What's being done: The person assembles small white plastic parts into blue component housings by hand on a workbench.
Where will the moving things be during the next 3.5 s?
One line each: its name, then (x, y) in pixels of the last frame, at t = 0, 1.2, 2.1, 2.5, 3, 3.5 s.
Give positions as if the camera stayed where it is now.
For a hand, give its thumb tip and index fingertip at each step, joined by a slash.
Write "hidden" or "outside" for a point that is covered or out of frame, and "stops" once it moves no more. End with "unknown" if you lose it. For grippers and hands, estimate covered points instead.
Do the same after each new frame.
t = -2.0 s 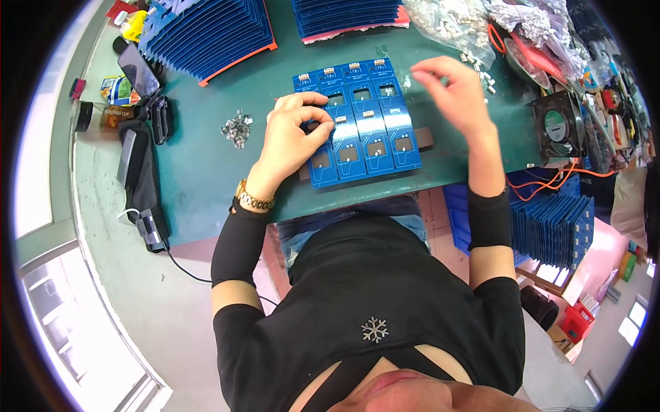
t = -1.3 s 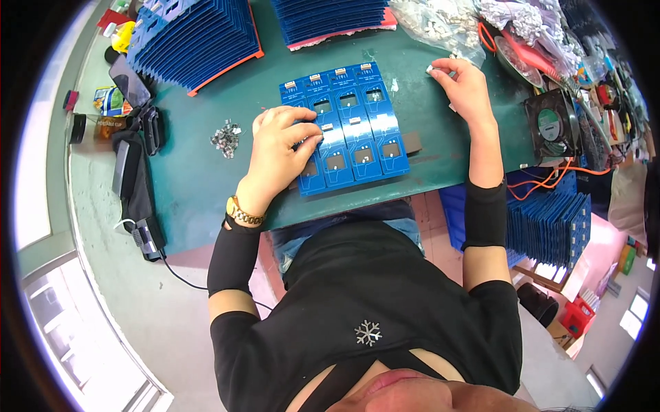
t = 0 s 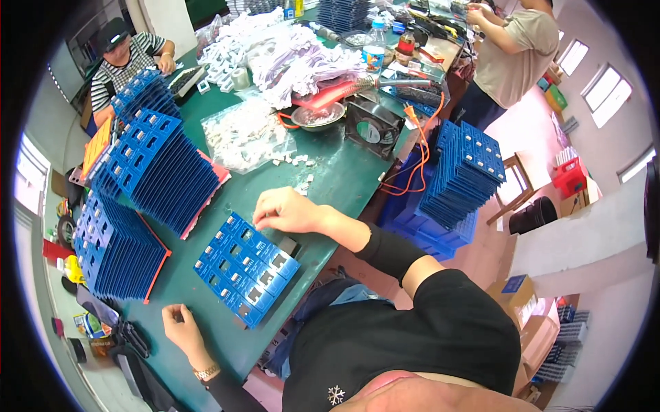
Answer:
small white connector: (256, 227) (262, 242) stops
tiny metal switch: hidden (176, 306) (188, 301) (184, 301) (208, 278) (238, 264)
left hand: (181, 309)/(180, 309) (178, 311)/(174, 306) (188, 304)/(183, 301) (186, 302)/(182, 301) (202, 279)/(203, 281) (237, 267)/(236, 267)
right hand: (260, 229)/(258, 225) (268, 237)/(265, 238) (264, 238)/(258, 239) (266, 236)/(258, 241) (266, 238)/(261, 240) (302, 187)/(299, 182)

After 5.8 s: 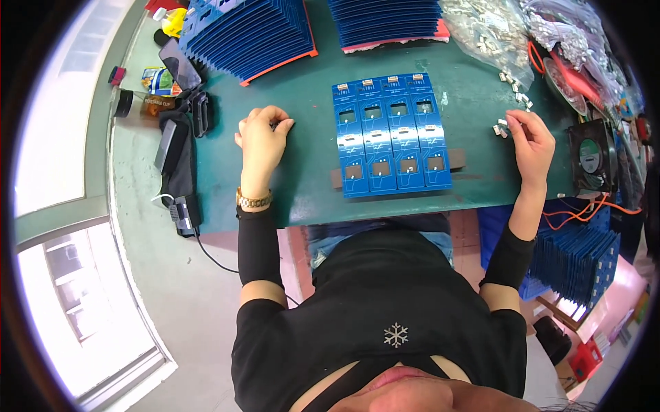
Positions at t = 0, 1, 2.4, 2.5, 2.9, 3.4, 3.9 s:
small white connector: (507, 113) (430, 129) (467, 121) (467, 122) (468, 122) (469, 120) (472, 117)
tiny metal switch: (290, 121) (387, 137) (412, 127) (413, 127) (416, 129) hidden hidden
left hand: (289, 124)/(283, 121) (377, 131)/(379, 131) (405, 126)/(406, 123) (405, 126)/(406, 123) (409, 129)/(408, 125) (412, 127)/(409, 125) (418, 131)/(411, 122)
right hand: (509, 117)/(509, 113) (439, 139)/(437, 132) (470, 128)/(470, 124) (469, 128)/(470, 124) (471, 128)/(471, 124) stops

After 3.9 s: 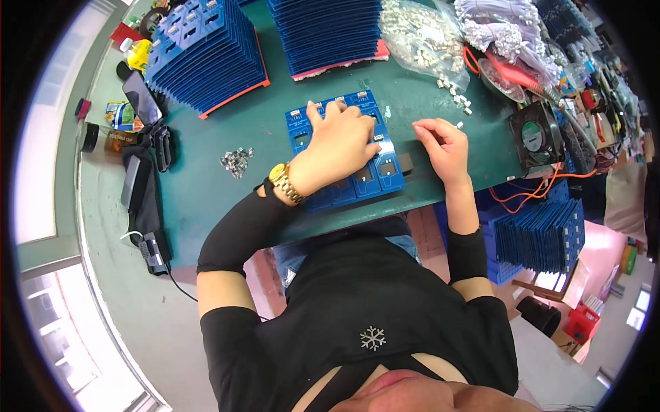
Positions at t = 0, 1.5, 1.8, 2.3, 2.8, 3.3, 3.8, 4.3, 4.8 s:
clear bag of white connectors: (423, 38) (423, 38) (423, 38) (429, 38) (429, 26) (413, 36) (416, 36) (418, 32) (411, 30)
handful of loose white connectors: (458, 103) (443, 91) (434, 79) (439, 101) (434, 76) hidden hidden hidden hidden
left hand: (366, 144)/(359, 137) (286, 120)/(280, 116) (413, 58)/(416, 49) (426, 41)/(418, 42) (433, 36)/(425, 36) (441, 96)/(427, 87) (451, 114)/(444, 101) (465, 96)/(450, 70) (462, 81)/(460, 67)
right hand: (417, 130)/(416, 126) (439, 99)/(443, 91) (423, 95)/(431, 89) (431, 109)/(436, 106) (436, 59)/(432, 56) (439, 38)/(432, 24) (451, 60)/(442, 61) (464, 47)/(455, 30) (447, 31)/(434, 25)

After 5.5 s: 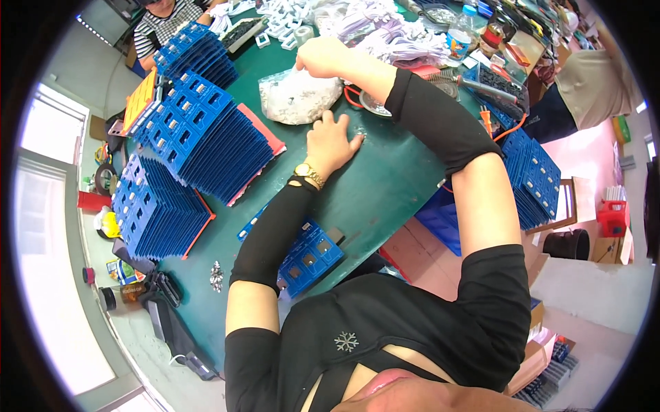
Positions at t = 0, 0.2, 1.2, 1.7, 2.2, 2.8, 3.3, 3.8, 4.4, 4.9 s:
clear bag of white connectors: (300, 96) (296, 97) (292, 104) (287, 102) (294, 97) (291, 94) (293, 101) stops
clear zip bag with metal parts: hidden hidden hidden hidden hidden hidden (333, 18) (338, 23) (338, 21) (329, 4)
left hand: (356, 135)/(342, 124) (359, 137)/(347, 132) (346, 162)/(338, 160) (286, 112)/(300, 99) (339, 121)/(328, 113) (312, 98)/(309, 98) (339, 168)/(337, 156) (226, 266)/(207, 264) (216, 260)/(213, 269) (217, 255)/(214, 266)
right hand: (307, 67)/(301, 70) (304, 66)/(297, 70) (325, 100)/(323, 102) (323, 102)/(315, 103) (310, 81)/(298, 77) (327, 81)/(317, 81) (310, 59)/(312, 56) (329, 46)/(334, 51) (323, 16)/(323, 17) outside

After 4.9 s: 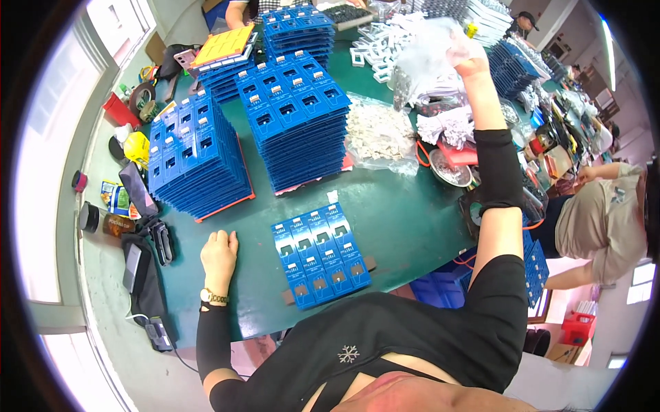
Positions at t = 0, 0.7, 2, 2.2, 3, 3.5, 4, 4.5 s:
clear zip bag with metal parts: (433, 64) (450, 205) (408, 196) (411, 196) (408, 199) (424, 172) (421, 181) (421, 180)
bunch of small metal parts: hidden hidden hidden (297, 235) (391, 191) hidden hidden hidden
left hand: (233, 234)/(226, 243) (236, 237)/(227, 246) (210, 227)/(213, 228) (295, 206)/(313, 198) (402, 170)/(406, 168) (381, 183)/(384, 181) (353, 231)/(353, 228) (403, 175)/(410, 166)
right hand: (446, 45)/(440, 40) (423, 173)/(427, 172) (360, 193)/(367, 163) (361, 198)/(382, 156) (406, 183)/(445, 145) (452, 153)/(475, 132) (436, 164)/(459, 140) (429, 165)/(458, 138)

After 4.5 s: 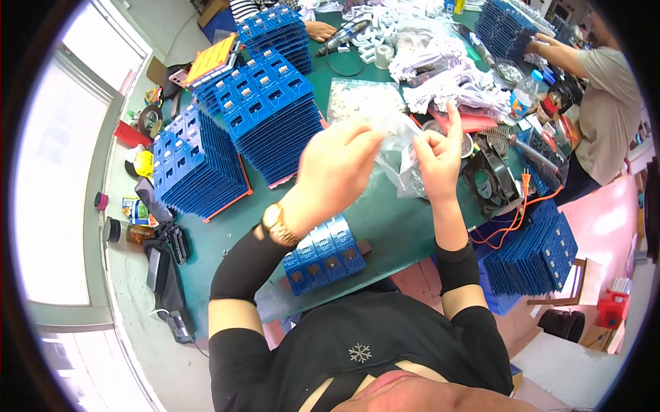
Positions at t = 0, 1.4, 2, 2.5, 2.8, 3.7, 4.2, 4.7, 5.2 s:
clear zip bag with metal parts: (402, 154) (391, 159) (393, 163) (391, 165) (390, 165) (398, 168) (388, 155) (386, 162) (383, 160)
left hand: (376, 151)/(380, 140) (240, 244)/(221, 241) (238, 236)/(232, 242) (242, 242)/(235, 252) (215, 225)/(217, 241) (398, 144)/(392, 142) (238, 257)/(213, 257) (237, 229)/(232, 231) (236, 234)/(233, 233)
right hand: (414, 138)/(447, 104) (403, 155)/(430, 122) (402, 159)/(425, 127) (400, 165)/(424, 127) (397, 167)/(423, 127) (404, 144)/(438, 110) (399, 152)/(425, 117) (390, 160)/(415, 123) (386, 166)/(413, 126)

